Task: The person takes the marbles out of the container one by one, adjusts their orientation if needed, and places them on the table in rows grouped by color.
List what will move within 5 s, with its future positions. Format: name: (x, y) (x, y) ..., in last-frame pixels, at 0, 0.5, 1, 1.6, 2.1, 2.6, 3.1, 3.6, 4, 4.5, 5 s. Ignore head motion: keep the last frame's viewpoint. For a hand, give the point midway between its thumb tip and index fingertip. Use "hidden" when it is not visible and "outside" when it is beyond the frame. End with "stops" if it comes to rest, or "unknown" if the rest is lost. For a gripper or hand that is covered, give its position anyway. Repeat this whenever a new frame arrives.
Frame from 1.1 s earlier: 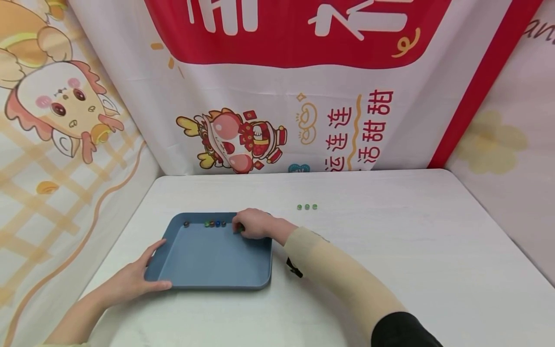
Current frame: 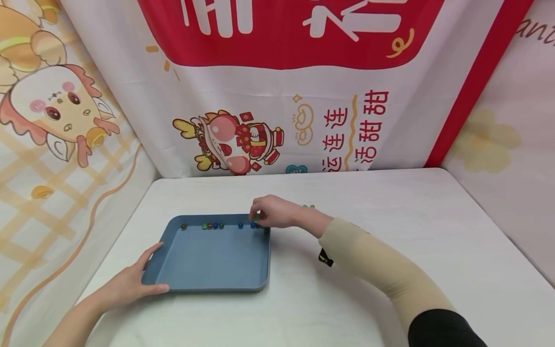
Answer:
green glass marble: (257, 218) (275, 211) (296, 199) (316, 200) (320, 204) stops
right hand: (250, 222) (267, 214) (289, 202) (309, 201) (314, 204) (313, 207) (314, 207) (313, 206) (303, 190) (264, 195) (235, 211)

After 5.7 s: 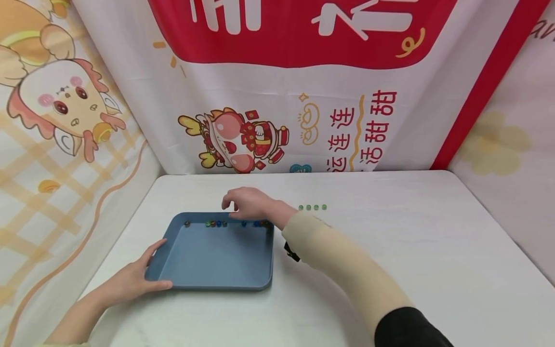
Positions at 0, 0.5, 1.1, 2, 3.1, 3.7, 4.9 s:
green glass marble: (208, 224) (208, 224) (208, 224) (207, 224) (206, 229) (209, 229) (241, 214)
right hand: (222, 213) (210, 222) (201, 222) (202, 228) (202, 232) (206, 233) (236, 217)

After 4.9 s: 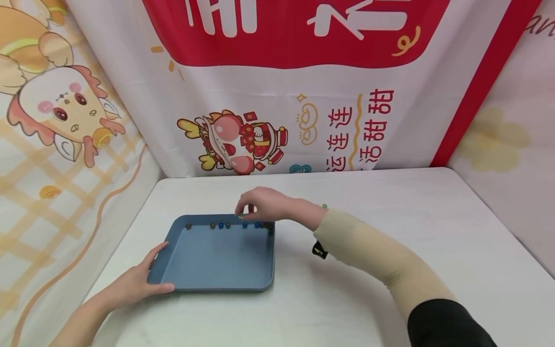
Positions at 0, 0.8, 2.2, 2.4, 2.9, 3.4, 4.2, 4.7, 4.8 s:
green glass marble: (240, 215) (306, 206) (332, 205) stops
right hand: (235, 219) (301, 209) (328, 206) (327, 207) (327, 206) (314, 208) (263, 224) (256, 236) (257, 236)

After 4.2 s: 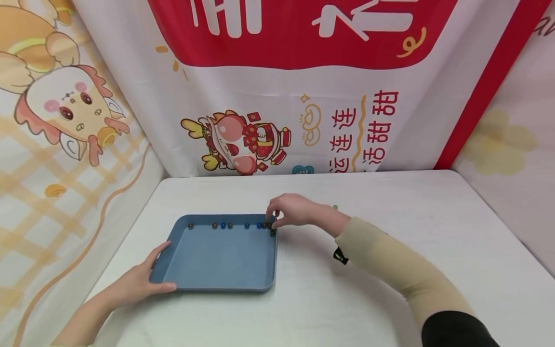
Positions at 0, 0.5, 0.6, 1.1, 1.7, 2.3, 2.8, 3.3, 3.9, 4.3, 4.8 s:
brown glass marble: (273, 233) hidden hidden hidden (267, 232) (265, 222) (285, 202) (298, 208) (307, 213) (305, 217) (304, 217)
right hand: (266, 225) (259, 237) (259, 237) (262, 237) (263, 239) (259, 223) (278, 203) (293, 209) (301, 214) (301, 218) (298, 219)

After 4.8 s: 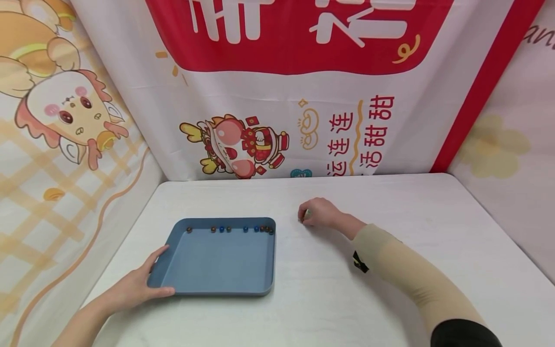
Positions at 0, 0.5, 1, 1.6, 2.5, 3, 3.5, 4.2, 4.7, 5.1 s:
brown glass marble: (262, 228) (262, 228) (262, 228) hidden hidden (265, 229) (264, 230) (263, 227) (281, 220) (298, 215)
right hand: (296, 222) (292, 210) (270, 222) (257, 234) (259, 235) (261, 234) (261, 236) (258, 230) (275, 223) (291, 217)

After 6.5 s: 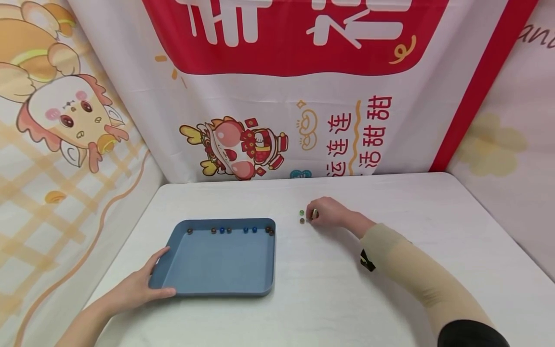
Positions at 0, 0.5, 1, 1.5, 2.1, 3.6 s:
right hand: (305, 221) (305, 221) (300, 211) (282, 212) (263, 228) (261, 239)

